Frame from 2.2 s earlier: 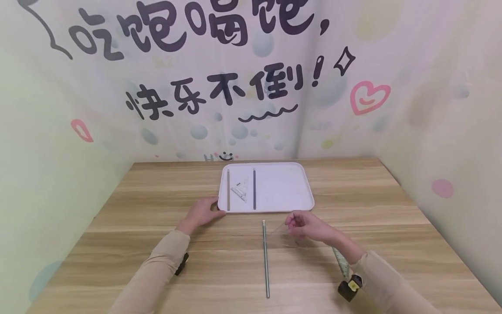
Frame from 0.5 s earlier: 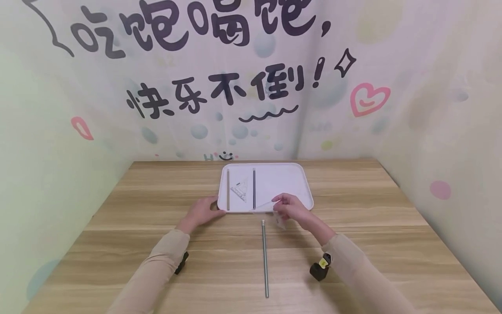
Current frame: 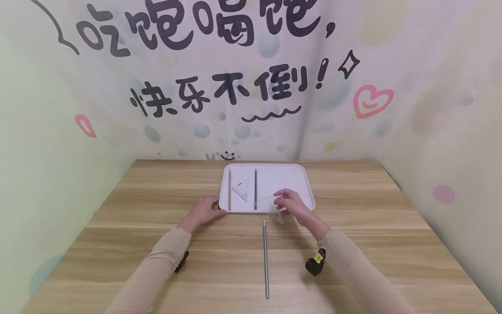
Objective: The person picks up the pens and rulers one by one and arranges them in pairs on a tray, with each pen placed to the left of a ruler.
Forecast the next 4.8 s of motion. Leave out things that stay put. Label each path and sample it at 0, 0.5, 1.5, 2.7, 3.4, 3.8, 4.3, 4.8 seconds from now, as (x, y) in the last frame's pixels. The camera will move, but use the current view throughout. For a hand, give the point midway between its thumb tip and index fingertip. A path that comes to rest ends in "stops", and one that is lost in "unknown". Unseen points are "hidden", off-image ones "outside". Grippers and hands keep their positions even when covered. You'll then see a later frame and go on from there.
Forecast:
clear triangle ruler: (272, 205) (269, 199) (267, 192) stops
right hand: (274, 198) (274, 192) (272, 188) (273, 185) (274, 185) (273, 185) (276, 186) (283, 184)

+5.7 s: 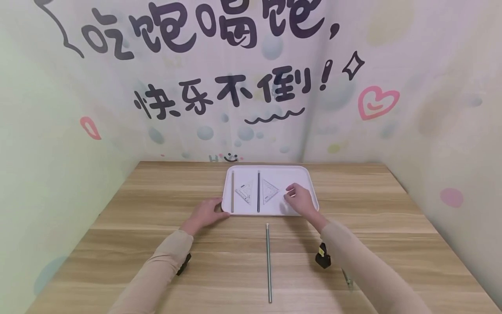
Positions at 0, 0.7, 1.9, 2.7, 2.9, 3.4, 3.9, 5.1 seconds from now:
right hand: (286, 193) (281, 201) (277, 219) (271, 230) (271, 235) (270, 242) (267, 255) (269, 281)

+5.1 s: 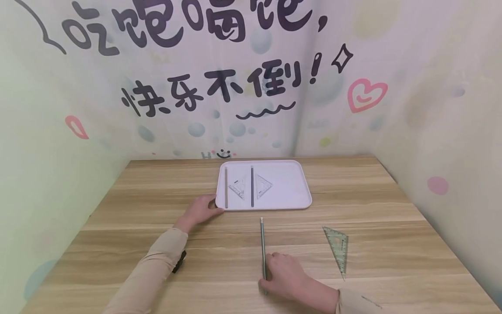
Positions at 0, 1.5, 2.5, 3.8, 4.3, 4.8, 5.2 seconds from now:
teal pencil: (264, 256) (261, 258) (254, 264) (266, 240) (269, 226) (270, 218) (272, 211)
right hand: (264, 275) (272, 286) (269, 287) (274, 264) (275, 251) (275, 241) (276, 234)

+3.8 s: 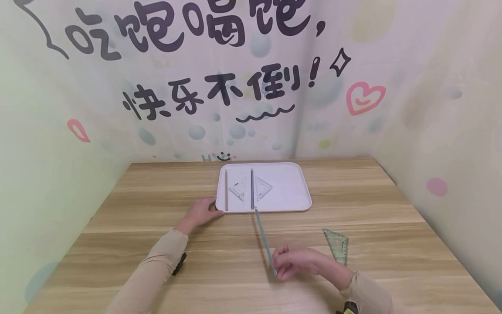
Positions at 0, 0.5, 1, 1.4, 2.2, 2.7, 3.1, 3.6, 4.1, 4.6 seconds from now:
teal pencil: (266, 242) (269, 228) (270, 219) (272, 213) (276, 204) (277, 203) (279, 197) (277, 193) (277, 189) (278, 188)
right hand: (274, 265) (275, 252) (275, 242) (276, 236) (278, 228) (280, 224) (281, 219) (279, 214) (279, 208) (278, 205)

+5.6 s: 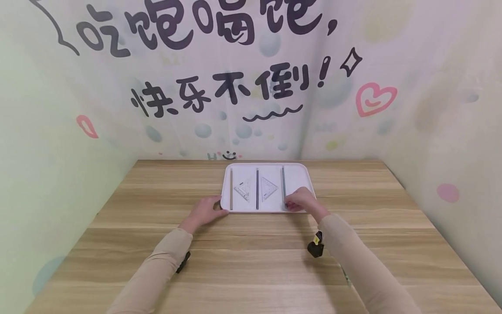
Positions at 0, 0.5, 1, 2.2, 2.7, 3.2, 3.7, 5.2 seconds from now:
right hand: (285, 202) (283, 203) (284, 203) (286, 203) (288, 203) (289, 205) (290, 204) (294, 207)

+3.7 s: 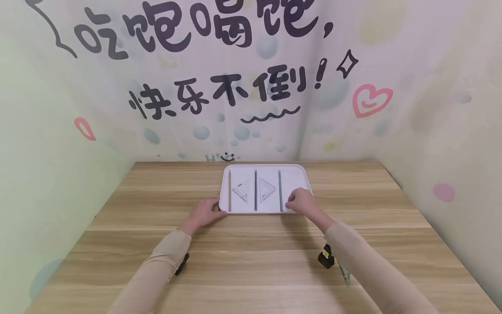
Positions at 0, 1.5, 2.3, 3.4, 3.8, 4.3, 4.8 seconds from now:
green triangle ruler: (345, 273) (345, 273) (345, 273) (345, 273) (345, 273) (350, 250) (350, 250)
right hand: (288, 205) (292, 207) (302, 217) (329, 234) (333, 238) (334, 246) (336, 247)

